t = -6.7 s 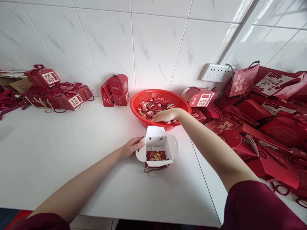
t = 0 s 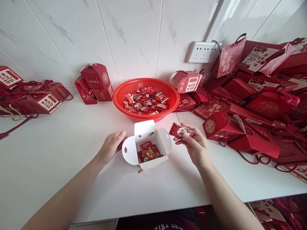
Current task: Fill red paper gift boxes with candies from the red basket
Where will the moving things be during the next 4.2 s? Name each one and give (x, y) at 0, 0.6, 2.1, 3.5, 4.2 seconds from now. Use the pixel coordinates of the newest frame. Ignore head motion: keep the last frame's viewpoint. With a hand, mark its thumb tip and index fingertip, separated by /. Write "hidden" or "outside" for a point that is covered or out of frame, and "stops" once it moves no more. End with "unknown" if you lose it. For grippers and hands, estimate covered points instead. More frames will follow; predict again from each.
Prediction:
red gift box with gold rope handle: (148, 150) (152, 151) (151, 146) (152, 142) (151, 142)
dark red candy packet with round white label: (181, 132) (175, 134) (179, 135) stops
left hand: (126, 131)/(122, 145) (134, 150)/(131, 156) (133, 145)/(134, 146) (131, 136)/(129, 142) (128, 139)/(127, 146)
right hand: (184, 133)/(182, 125) (180, 139)/(177, 127) (174, 139)/(176, 129) (178, 137)/(179, 126) (177, 138)/(178, 128)

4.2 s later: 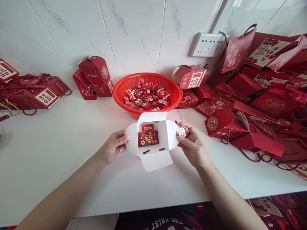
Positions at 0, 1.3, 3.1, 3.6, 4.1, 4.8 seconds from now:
red gift box with gold rope handle: (153, 139) (147, 134) (147, 138) (145, 137) (141, 142) (142, 143)
left hand: (129, 136)/(128, 143) (127, 131)/(122, 138) (128, 129)/(129, 135) (126, 130)/(121, 138) (119, 128)/(125, 136) (132, 167)/(139, 138)

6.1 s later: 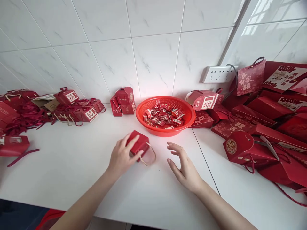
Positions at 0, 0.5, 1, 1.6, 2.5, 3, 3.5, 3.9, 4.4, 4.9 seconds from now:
red gift box with gold rope handle: (138, 144) (125, 113) (117, 75) (124, 83) (123, 80) stops
red gift box with dark red cord: (246, 149) (246, 149) (246, 149) (246, 149) (246, 149) (246, 149) (246, 149) (243, 144) (175, 155) (168, 156)
left hand: (140, 150)/(138, 136) (131, 117)/(124, 110) (124, 80)/(117, 71) (128, 80)/(123, 77) unknown
right hand: (170, 160)/(168, 146) (170, 159)/(164, 147) (171, 158)/(164, 147) (172, 155)/(166, 145) (216, 149)/(223, 135) (255, 170)/(261, 159) (249, 145)/(266, 136) (242, 136)/(256, 129) (194, 153)/(187, 154) (176, 168)/(173, 164)

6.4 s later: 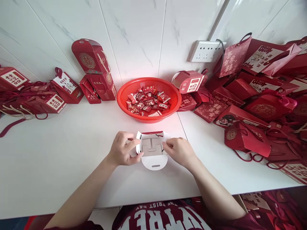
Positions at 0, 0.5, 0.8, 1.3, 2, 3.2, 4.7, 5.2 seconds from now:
red gift box with dark red cord: (153, 146) (153, 144) (153, 145) (152, 146) (153, 150) (154, 145) hidden (145, 142)
left hand: (143, 152)/(139, 145) (142, 139)/(134, 145) (144, 139)/(143, 145) (149, 147)/(148, 145) (157, 169)/(150, 165) (151, 159)/(146, 150) unknown
right hand: (166, 144)/(176, 150) (166, 143)/(175, 154) (166, 144)/(174, 153) (163, 146)/(156, 146) (159, 134)/(157, 130) (159, 134)/(166, 142) (155, 106)/(150, 98) (154, 121)/(149, 119)

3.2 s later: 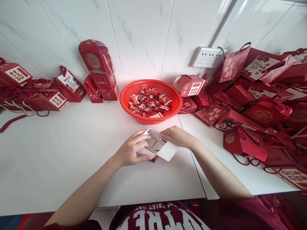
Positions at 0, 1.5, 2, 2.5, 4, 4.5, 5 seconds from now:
red gift box with dark red cord: (156, 145) hidden (148, 143) (149, 143) stops
red candy packet with white label: hidden hidden hidden hidden (156, 119) (150, 133) (151, 148)
right hand: (160, 135)/(167, 143) (158, 108)/(153, 100) (157, 122)/(152, 120) (157, 120)/(151, 113) (160, 118)/(147, 111) (154, 131)/(144, 131) (162, 111)/(157, 114)

